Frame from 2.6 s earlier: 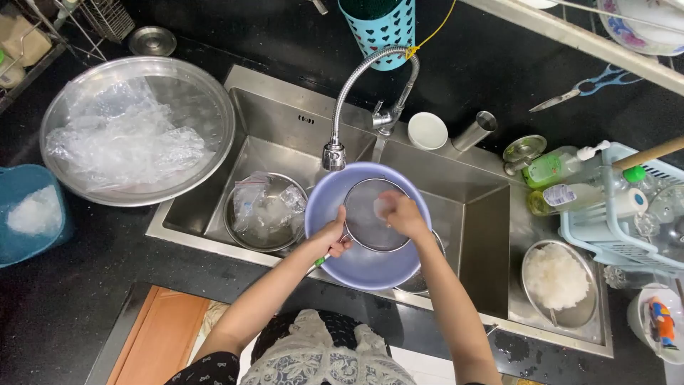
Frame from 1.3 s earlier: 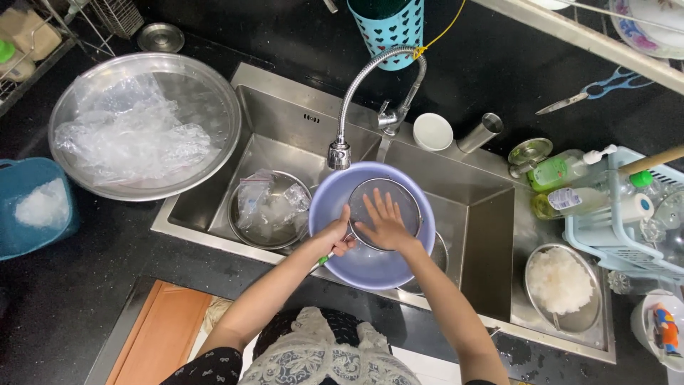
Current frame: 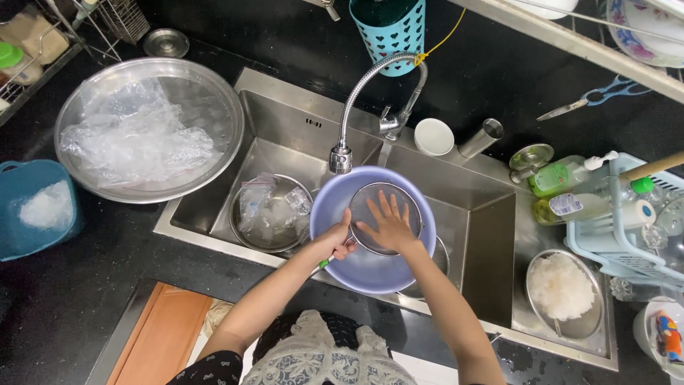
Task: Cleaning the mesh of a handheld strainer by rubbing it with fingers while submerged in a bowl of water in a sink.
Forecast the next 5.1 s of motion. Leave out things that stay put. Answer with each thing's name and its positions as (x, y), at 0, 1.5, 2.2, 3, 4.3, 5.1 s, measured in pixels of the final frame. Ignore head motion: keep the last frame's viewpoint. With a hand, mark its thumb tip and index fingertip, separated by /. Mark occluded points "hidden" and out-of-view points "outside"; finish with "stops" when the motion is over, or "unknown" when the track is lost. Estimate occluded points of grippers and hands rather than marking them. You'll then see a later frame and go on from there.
right hand: (357, 224)/(368, 202) (371, 217)/(390, 228) (388, 222)/(384, 208) (386, 223)/(381, 212) (375, 231)/(368, 225) (362, 236)/(362, 217)

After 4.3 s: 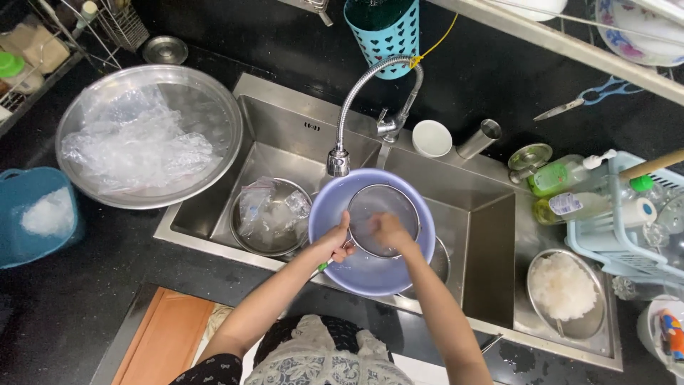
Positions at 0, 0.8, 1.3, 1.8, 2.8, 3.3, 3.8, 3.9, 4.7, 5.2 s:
right hand: (374, 233)/(367, 226) (362, 237)/(361, 219) (365, 236)/(363, 218) (365, 234)/(365, 214) (366, 226)/(383, 228) (381, 214)/(386, 202) (370, 232)/(372, 212) (368, 235)/(368, 214) (355, 219)/(359, 232) (367, 238)/(367, 228)

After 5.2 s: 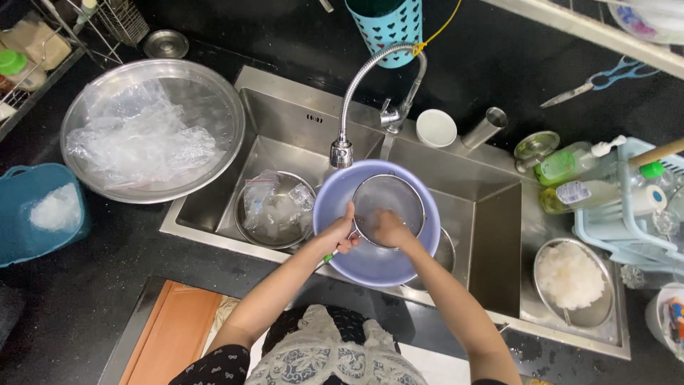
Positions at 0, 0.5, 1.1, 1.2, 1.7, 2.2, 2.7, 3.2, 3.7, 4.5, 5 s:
right hand: (371, 230)/(371, 220) (375, 225)/(371, 212) (362, 222)/(368, 198) (367, 211)/(376, 188) (363, 218)/(371, 194) (377, 204)/(378, 200) (368, 236)/(369, 229) (382, 221)/(381, 211) (392, 210)/(389, 211) (372, 233)/(375, 221) (381, 229)/(372, 228)

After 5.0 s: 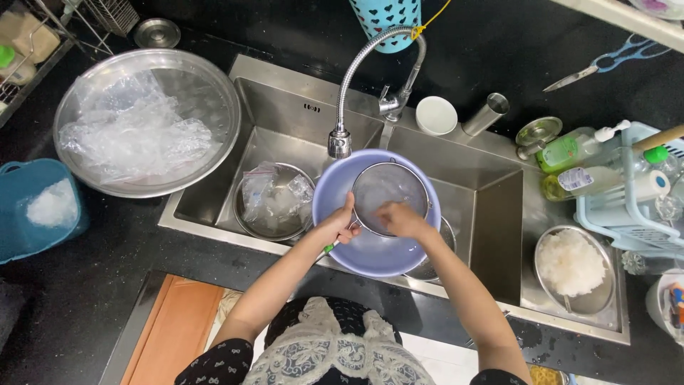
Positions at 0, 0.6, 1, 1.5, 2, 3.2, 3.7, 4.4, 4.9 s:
right hand: (381, 219)/(371, 218) (388, 221)/(386, 209) (362, 205)/(371, 186) (377, 225)/(379, 209) (381, 225)/(372, 218) (400, 207)/(386, 188) (375, 208)/(370, 207) (384, 203)/(396, 194) (390, 189)/(386, 178)

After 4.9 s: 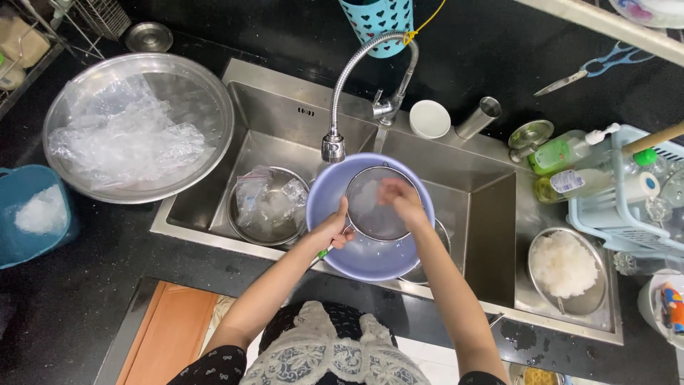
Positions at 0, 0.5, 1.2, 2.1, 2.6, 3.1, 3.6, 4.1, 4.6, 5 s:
right hand: (385, 193)/(381, 182) (349, 199)/(355, 195) (373, 223)/(372, 210) (381, 218)/(371, 213) (373, 207)/(369, 197) (389, 211)/(380, 204) (376, 224)/(369, 219) (370, 203)/(369, 191) (387, 198)/(382, 191) (377, 217)/(368, 206)

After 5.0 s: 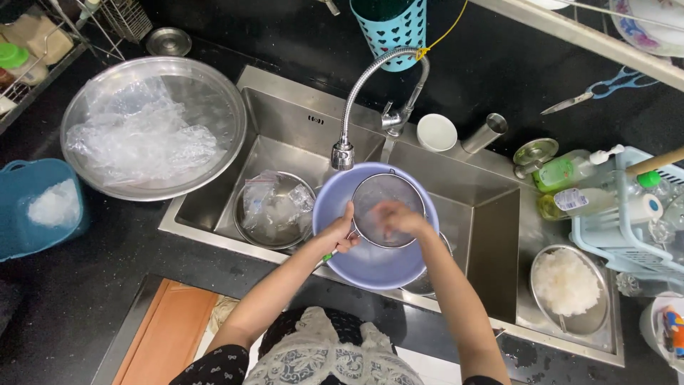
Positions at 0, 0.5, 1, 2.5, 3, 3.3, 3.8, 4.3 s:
right hand: (381, 226)/(373, 214) (376, 210)/(374, 198) (396, 201)/(388, 197) (386, 207)/(380, 199) (395, 235)/(399, 224) (383, 205)/(382, 197) (373, 215)/(369, 207) (392, 213)/(383, 201)

